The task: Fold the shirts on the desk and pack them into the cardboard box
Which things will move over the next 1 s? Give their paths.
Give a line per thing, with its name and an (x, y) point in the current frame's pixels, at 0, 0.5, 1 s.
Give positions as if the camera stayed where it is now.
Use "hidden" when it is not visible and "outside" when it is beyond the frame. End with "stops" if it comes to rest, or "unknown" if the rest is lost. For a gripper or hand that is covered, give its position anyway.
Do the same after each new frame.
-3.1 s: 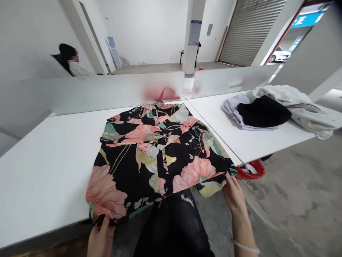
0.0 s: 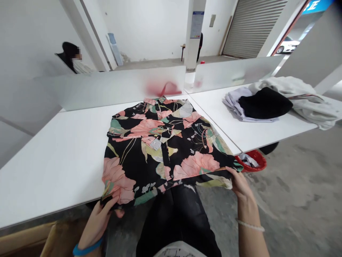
black floral shirt: (163, 151) (162, 141) (161, 131)

